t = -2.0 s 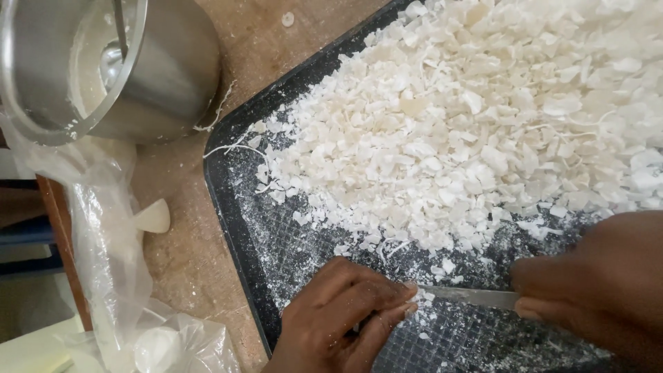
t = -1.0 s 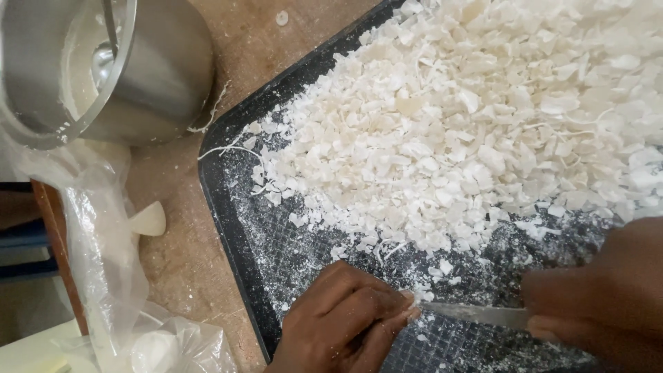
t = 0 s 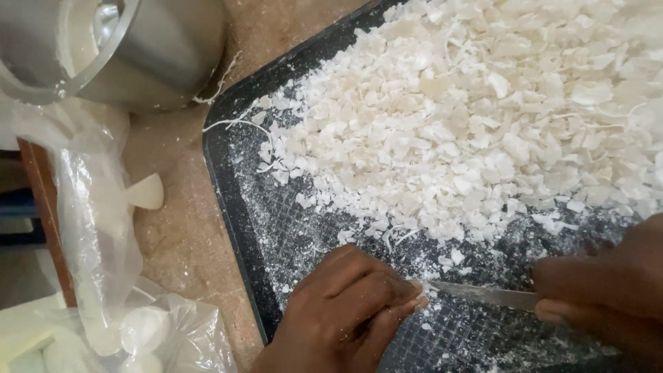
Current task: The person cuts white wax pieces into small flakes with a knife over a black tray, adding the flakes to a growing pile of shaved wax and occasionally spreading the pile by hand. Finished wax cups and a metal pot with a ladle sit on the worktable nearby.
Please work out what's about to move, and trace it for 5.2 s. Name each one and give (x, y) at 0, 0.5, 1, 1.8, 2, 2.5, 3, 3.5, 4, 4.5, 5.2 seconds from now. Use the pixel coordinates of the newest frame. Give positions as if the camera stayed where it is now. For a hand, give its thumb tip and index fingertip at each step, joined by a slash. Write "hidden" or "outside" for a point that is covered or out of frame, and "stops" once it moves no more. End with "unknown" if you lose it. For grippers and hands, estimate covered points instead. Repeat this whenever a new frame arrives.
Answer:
steel knife: hidden hidden (486, 271) (490, 254) (486, 253) (469, 232) (468, 350) (419, 324) (426, 211) (471, 230) (502, 232)
small wax piece with wick: (423, 290) (409, 287) (409, 285) (380, 285) (376, 288) (357, 295) hidden hidden hidden hidden hidden
left hand: (410, 301)/(411, 296) (402, 306)/(403, 293) (405, 298)/(401, 288) (381, 302)/(375, 287) (378, 306)/(366, 295) (360, 310)/(358, 297) (263, 295)/(259, 278) (250, 268)/(246, 253) (271, 286)/(278, 259) (311, 277)/(323, 266) (342, 289)/(341, 270)

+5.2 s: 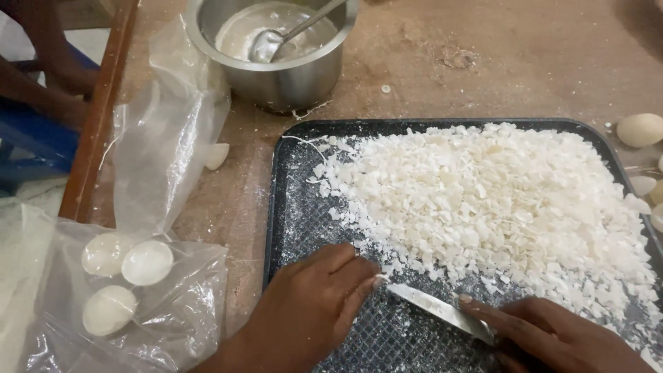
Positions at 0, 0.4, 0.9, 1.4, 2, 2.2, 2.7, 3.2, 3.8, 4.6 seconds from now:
steel knife: (440, 309) (441, 301) (433, 319) (494, 340) outside (477, 310) (465, 310) (422, 295) (428, 293) (424, 289)
small white wax chunk: hidden hidden hidden (384, 290) (382, 277) (379, 283) (375, 286) (376, 285) (367, 274) hidden
left hand: (373, 285)/(372, 274) (304, 156)/(300, 141) (327, 227)/(342, 213) (381, 294)/(388, 281) (372, 282)/(385, 269) (376, 291)/(378, 282) (374, 300)/(366, 295) (371, 297)/(362, 293) (363, 284)/(353, 284) (361, 283)/(349, 283)
right hand: (500, 358)/(473, 312) (507, 345)/(481, 309) (516, 352)/(491, 327) outside outside/(537, 363) (560, 354)/(525, 312) (549, 367)/(511, 313) (488, 364)/(450, 308) (472, 355)/(458, 299) (467, 358)/(453, 293)

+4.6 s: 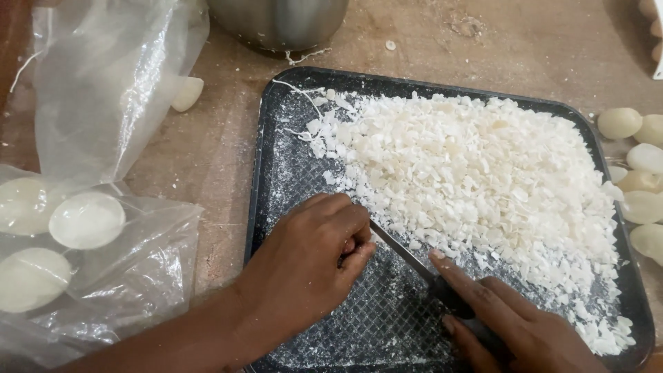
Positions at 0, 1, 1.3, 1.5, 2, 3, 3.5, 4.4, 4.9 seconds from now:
steel knife: (412, 262) (401, 258) (395, 255) (395, 257) (395, 256) (388, 259) stops
left hand: (368, 252)/(356, 252) (450, 186)/(427, 115) (456, 197)/(439, 117) (450, 197)/(437, 119) (449, 199)/(443, 122) (449, 187)/(424, 109) (451, 196)/(426, 116) (449, 198)/(422, 121) (442, 202)/(431, 124)
right hand: (451, 330)/(441, 267) (430, 320)/(418, 265) (433, 318)/(419, 271) (432, 317)/(417, 273) (433, 315)/(418, 268) (430, 321)/(418, 275) (430, 319)/(419, 278) (433, 318)/(421, 277) (437, 318)/(419, 279)

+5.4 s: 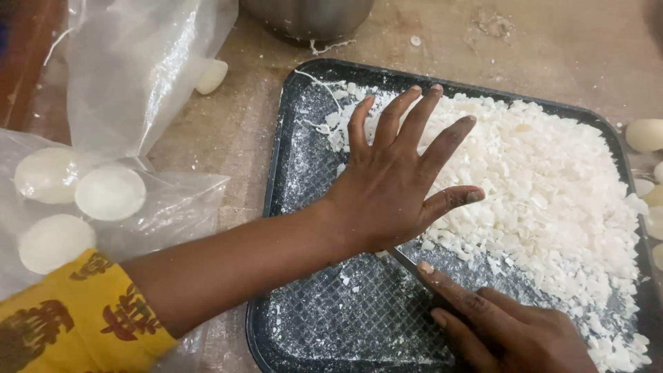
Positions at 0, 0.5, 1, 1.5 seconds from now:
steel knife: (405, 262) (425, 247) (423, 280) (396, 303)
left hand: (473, 198)/(465, 118) (387, 228)/(394, 165) (411, 272)/(425, 244) (357, 180)/(375, 159)
right hand: (443, 322)/(433, 276) (505, 314)/(477, 275) (484, 329)/(456, 285) (475, 335)/(443, 305)

